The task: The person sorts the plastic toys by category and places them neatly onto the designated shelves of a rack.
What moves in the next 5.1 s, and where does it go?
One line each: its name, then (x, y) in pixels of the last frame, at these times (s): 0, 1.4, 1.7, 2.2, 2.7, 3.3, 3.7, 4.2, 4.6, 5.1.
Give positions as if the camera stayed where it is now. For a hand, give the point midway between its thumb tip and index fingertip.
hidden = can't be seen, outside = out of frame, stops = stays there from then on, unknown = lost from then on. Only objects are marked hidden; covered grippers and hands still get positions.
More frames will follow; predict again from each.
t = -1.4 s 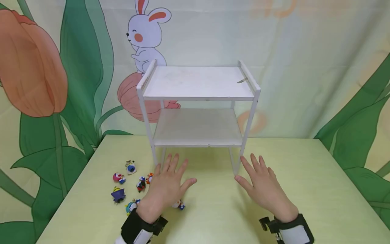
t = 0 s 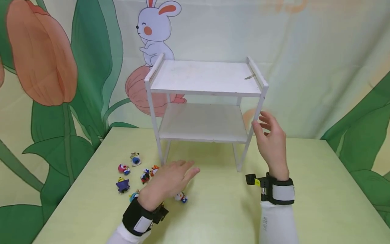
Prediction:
white and blue figurine with yellow horns: (182, 198) (182, 198) (182, 198) (182, 198) (182, 198) (184, 201) (186, 191) (191, 175) (200, 157) (209, 141)
left hand: (192, 161) (178, 178) (177, 183) (177, 184) (180, 184) (181, 186) (184, 181) (191, 166) (200, 153) (208, 140)
right hand: (246, 117) (241, 120) (240, 121) stops

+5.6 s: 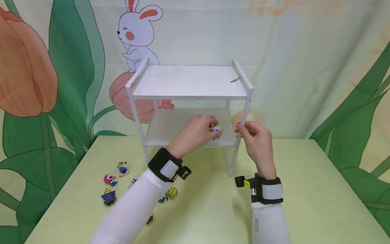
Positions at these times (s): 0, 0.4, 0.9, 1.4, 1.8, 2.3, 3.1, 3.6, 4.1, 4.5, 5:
white and blue figurine with yellow horns: (216, 131) (221, 127) (224, 127) (228, 127) (230, 127) (231, 128) (232, 128) (231, 128) (230, 131) stops
left hand: (213, 131) (217, 126) (221, 126) (223, 126) (225, 126) (226, 127) (228, 128) (226, 128) (216, 126) (204, 129) (195, 140)

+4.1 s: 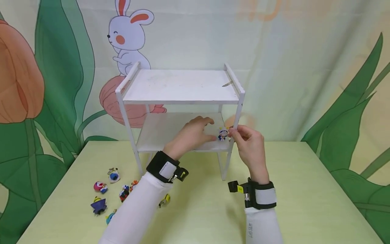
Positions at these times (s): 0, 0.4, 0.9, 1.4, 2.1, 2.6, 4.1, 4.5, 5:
left hand: (209, 130) (197, 133) (188, 144) (181, 151) (178, 160) (169, 164) (138, 175) (141, 178) (141, 179)

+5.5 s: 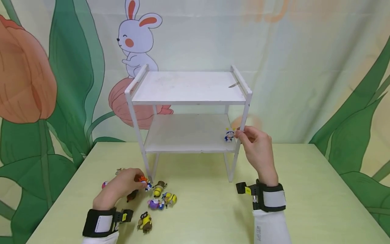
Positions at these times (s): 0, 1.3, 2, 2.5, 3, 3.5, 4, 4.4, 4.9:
figurine with orange headdress: (145, 182) (152, 173) (161, 159) (167, 151) (173, 147) (183, 144) (192, 142) (200, 138) (210, 135)
left hand: (147, 175) (156, 168) (165, 156) (171, 147) (175, 143) (184, 141) (193, 139) (200, 135) (209, 133)

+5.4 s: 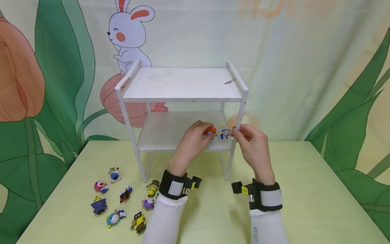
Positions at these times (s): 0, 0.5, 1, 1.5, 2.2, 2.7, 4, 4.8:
left hand: (208, 130) (208, 128) (209, 128) (208, 127) (208, 128) (202, 133) (156, 154) (149, 186)

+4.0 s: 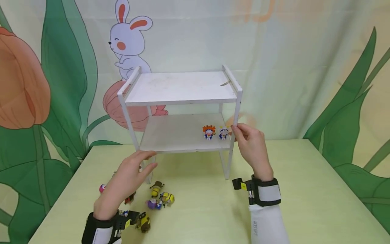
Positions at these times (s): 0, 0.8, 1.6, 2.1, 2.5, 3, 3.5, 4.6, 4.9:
figurine with purple hat: (155, 204) (155, 204) (156, 205) (149, 206) (143, 198) (141, 186) (144, 180) (156, 171) (167, 155)
left hand: (158, 155) (152, 187) (155, 190) (151, 192) (146, 186) (147, 179) (150, 175) (161, 165) (169, 151)

